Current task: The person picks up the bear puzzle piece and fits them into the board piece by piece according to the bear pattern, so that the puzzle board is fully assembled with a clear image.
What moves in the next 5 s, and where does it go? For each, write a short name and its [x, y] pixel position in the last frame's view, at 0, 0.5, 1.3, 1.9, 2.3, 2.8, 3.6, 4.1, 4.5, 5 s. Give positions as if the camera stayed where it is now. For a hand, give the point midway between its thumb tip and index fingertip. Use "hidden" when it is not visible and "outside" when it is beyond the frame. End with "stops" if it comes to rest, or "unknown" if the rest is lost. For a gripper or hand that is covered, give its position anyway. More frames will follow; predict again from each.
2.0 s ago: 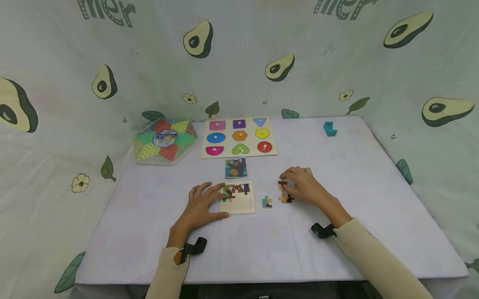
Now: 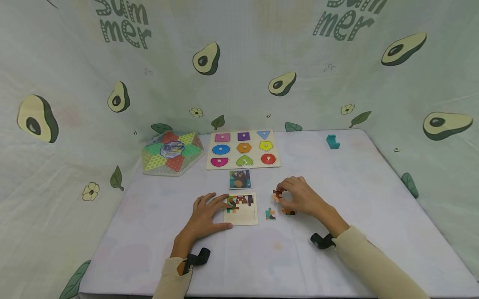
brown and orange bear torso jigsaw piece: [278, 195] [273, 197] [258, 201] [251, 204] [247, 204] [244, 205] stops
right hand: [281, 198] [276, 200] [260, 204] [252, 207] [247, 207] [243, 209] [242, 210] [241, 212] [241, 212] [264, 204]

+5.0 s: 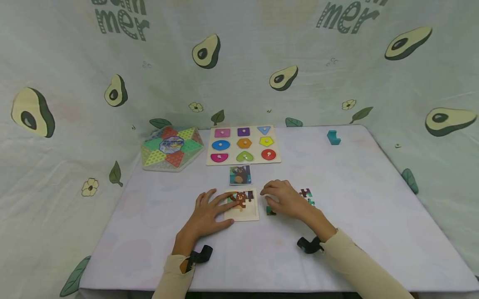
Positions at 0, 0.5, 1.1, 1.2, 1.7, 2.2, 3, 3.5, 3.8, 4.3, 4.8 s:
dark brown and green jigsaw piece: [305, 193] [305, 193] [306, 192] [306, 192] [306, 191] [307, 189] [292, 189] [282, 190] [277, 192] [269, 193] [262, 196]
right hand: [265, 200] [296, 192] [312, 193] [312, 194] [310, 192] [312, 191] [298, 191] [287, 195] [283, 196] [274, 198] [266, 199]

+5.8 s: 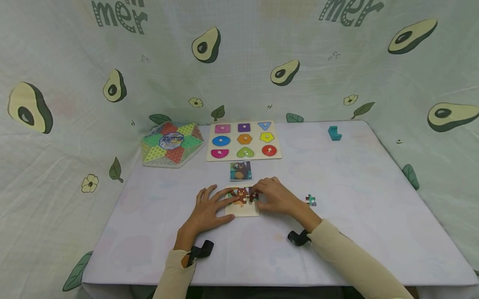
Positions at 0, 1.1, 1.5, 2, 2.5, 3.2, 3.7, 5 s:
teal and peach corner jigsaw piece: [272, 205] [272, 205] [272, 205] [272, 205] [270, 203] [254, 202] [249, 202] [234, 208]
right hand: [256, 199] [259, 201] [274, 203] [275, 209] [275, 206] [258, 206] [252, 207] [237, 212]

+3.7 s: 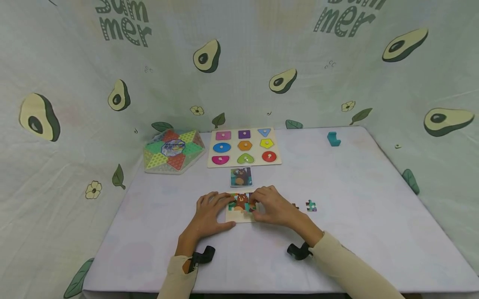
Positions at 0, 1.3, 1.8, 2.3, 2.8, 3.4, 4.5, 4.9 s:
teal and peach corner jigsaw piece: [249, 207] [234, 213] stops
right hand: [252, 212] [237, 216] [236, 217] [235, 219] [235, 220] [269, 206] [296, 209] [295, 209]

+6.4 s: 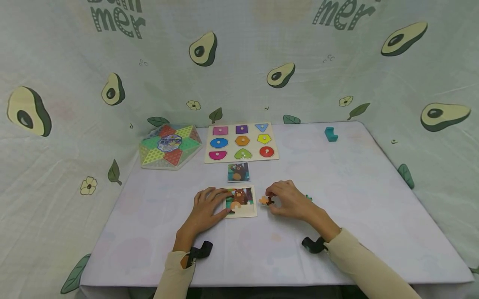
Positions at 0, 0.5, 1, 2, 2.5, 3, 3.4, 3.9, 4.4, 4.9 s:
peach and brown bear belly jigsaw piece: [266, 200] [258, 203] [251, 204] [242, 208] stops
right hand: [270, 204] [261, 206] [254, 207] [245, 211] [243, 212] [242, 214] [248, 208] [282, 200] [309, 200] [313, 201]

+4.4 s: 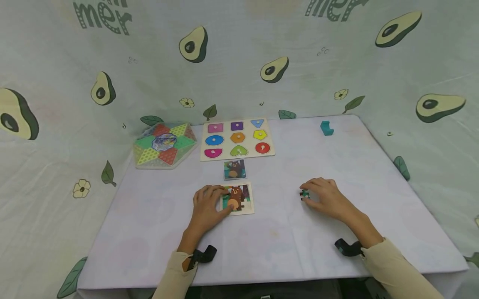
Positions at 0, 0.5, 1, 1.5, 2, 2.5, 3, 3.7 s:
teal and purple corner jigsaw piece: [305, 195] [305, 196] [302, 194] [295, 194] [284, 195] [274, 197] [263, 198] [252, 202]
right hand: [306, 197] [310, 197] [308, 196] [300, 196] [289, 198] [278, 199] [266, 201] [254, 205]

